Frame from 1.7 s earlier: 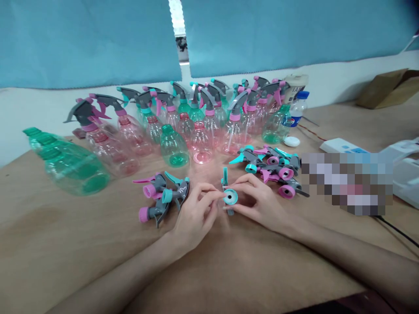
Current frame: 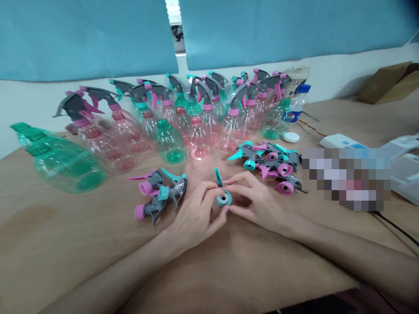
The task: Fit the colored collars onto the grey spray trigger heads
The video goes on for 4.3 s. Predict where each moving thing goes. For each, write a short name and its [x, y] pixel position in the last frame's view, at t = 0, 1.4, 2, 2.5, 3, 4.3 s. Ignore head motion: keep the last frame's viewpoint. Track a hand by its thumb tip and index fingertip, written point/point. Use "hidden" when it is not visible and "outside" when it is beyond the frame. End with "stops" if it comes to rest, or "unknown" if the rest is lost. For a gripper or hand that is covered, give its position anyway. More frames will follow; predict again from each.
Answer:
grey spray head with teal collar: [223, 196] [231, 199] [229, 193] [230, 193] [229, 195] [230, 190]
left hand: [223, 208]/[226, 198] [225, 206]/[224, 199] [225, 206]/[229, 194] [223, 200]/[229, 196] [223, 199]/[228, 197] [217, 203]/[223, 205]
right hand: [226, 205]/[220, 194] [227, 207]/[223, 199] [228, 203]/[227, 193] [227, 203]/[227, 192] [226, 205]/[227, 193] [229, 198]/[228, 188]

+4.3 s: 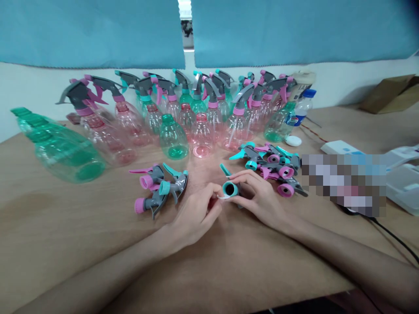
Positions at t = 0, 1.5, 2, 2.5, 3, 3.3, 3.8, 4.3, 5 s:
grey spray head with teal collar: [231, 188] [232, 189] [231, 193] [231, 199] stops
white gasket disc: [224, 198] [216, 186] [229, 201] [228, 200] [231, 198] [231, 198] [232, 197] [232, 195] [234, 199]
left hand: [218, 201]/[223, 202] [214, 186]/[216, 180] [223, 199]/[221, 200] [225, 199]/[221, 203] [227, 211]/[231, 206] [230, 214]/[234, 207] [229, 212]/[236, 202] [229, 211]/[234, 203] [234, 216]/[235, 209]
right hand: [229, 196]/[230, 186] [230, 200]/[231, 187] [230, 206]/[229, 191] [228, 216]/[227, 195] [230, 210]/[229, 198] [230, 207]/[229, 195] [230, 206]/[230, 195] [230, 204]/[230, 193] [231, 210]/[230, 198]

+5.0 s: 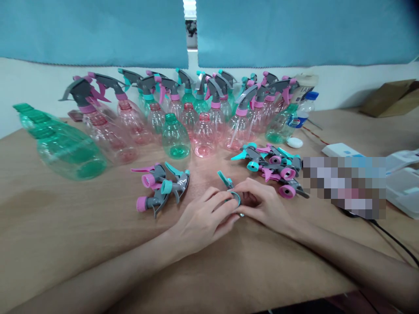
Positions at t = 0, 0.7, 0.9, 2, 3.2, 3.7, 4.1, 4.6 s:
grey spray head with teal collar: [234, 196] [233, 198] [232, 199] [232, 203] [228, 195] [191, 181] [163, 190] [172, 192]
white gasket disc: [236, 199] [233, 201] [232, 201] hidden [232, 193] [199, 175] [189, 183] [177, 192]
left hand: [236, 216]/[237, 209] [234, 212]/[233, 200] [232, 212]/[232, 203] [238, 221]/[234, 211] [229, 206]/[231, 190] [197, 241]/[199, 241] [171, 223]/[176, 215] [160, 212]/[161, 201]
right hand: [232, 210]/[232, 198] [232, 209]/[230, 198] [232, 210]/[229, 199] [233, 215]/[230, 203] [232, 200]/[231, 189] [196, 185]/[197, 170] [165, 193]/[164, 175] [179, 198]/[176, 187]

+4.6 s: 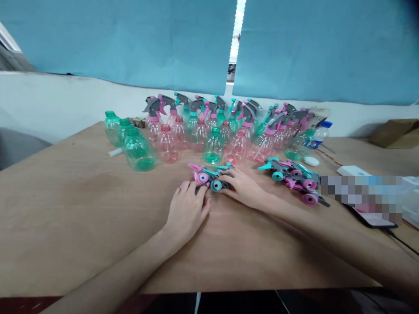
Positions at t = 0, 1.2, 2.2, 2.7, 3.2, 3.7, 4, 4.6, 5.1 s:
grey spray head with teal collar: [221, 182] [219, 181] [238, 177] stops
grey spray head with pink collar: [313, 198] [313, 198] [313, 198] [310, 194] [307, 190] [304, 185] [281, 208] [279, 211] [279, 214]
grey spray head with teal collar: [274, 168] [274, 168] [278, 162] [275, 171] [284, 167] [284, 167] [284, 167] [284, 167] [279, 176]
grey spray head with pink collar: hidden [183, 186] [194, 187] stops
left hand: [206, 199]/[206, 191] [215, 193]/[215, 186] [267, 190]/[273, 189] [262, 190]/[262, 188] [267, 190]/[270, 182] [279, 197]/[286, 179] [271, 204]/[274, 201] [270, 205]/[273, 203] [270, 208]/[275, 205]
right hand: [220, 191]/[216, 182] [217, 192]/[216, 180] [267, 168]/[273, 158] [265, 183]/[261, 170] [294, 192]/[288, 176] [298, 186]/[293, 186] [292, 192]/[286, 185] [278, 176]/[278, 163] [264, 181]/[261, 175]

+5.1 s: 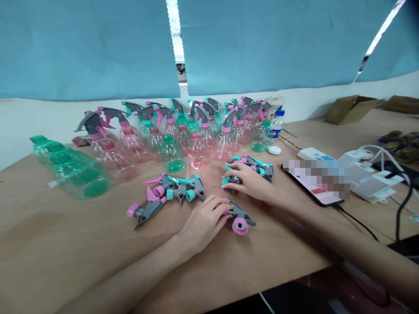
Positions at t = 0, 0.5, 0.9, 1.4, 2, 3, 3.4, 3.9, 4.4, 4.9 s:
grey spray head with pink collar: [239, 219] [237, 218] [237, 218] [212, 213] [218, 203] stops
white gasket disc: hidden hidden hidden [213, 215] [219, 203] [220, 203] [220, 204] [218, 205] [219, 215] [218, 211]
grey spray head with teal collar: [232, 181] [247, 180] [243, 183] [242, 179] stops
left hand: [230, 215]/[235, 210] [229, 213]/[234, 210] [229, 212]/[234, 210] [203, 208]/[199, 199] [206, 201]/[209, 193] [216, 213]/[220, 200] [215, 211]/[220, 203] [216, 210]/[219, 204] [217, 214]/[218, 214] [216, 212]/[218, 211]
right hand: [225, 186]/[223, 179] [250, 187]/[252, 173] [245, 183]/[244, 175] [214, 232]/[202, 209] [218, 212]/[211, 199] [220, 208]/[216, 199] [220, 209]/[215, 200] [219, 210]/[213, 200] [218, 210]/[214, 205] [219, 208]/[214, 201]

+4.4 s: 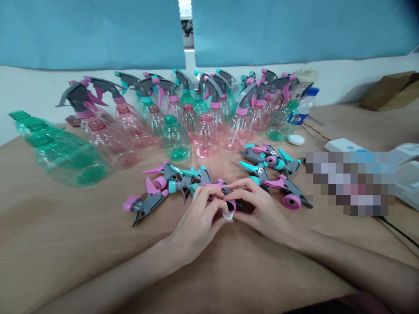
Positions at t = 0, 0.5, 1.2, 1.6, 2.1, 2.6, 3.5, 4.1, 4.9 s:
white gasket disc: [228, 215] [229, 212] [228, 209] [224, 207] [227, 206] [228, 214] [232, 208] stops
left hand: [227, 214]/[228, 215] [225, 213]/[229, 212] [225, 212]/[226, 214] [225, 211]/[223, 208] [218, 207]/[226, 209] [224, 211]/[228, 208] [233, 230]/[236, 217] [231, 224]/[237, 217] [231, 225]/[235, 217]
right hand: [228, 210]/[223, 204] [229, 208]/[224, 199] [229, 207]/[225, 199] [230, 207]/[227, 196] [226, 217]/[223, 202] [225, 223]/[222, 210] [230, 218]/[227, 205] stops

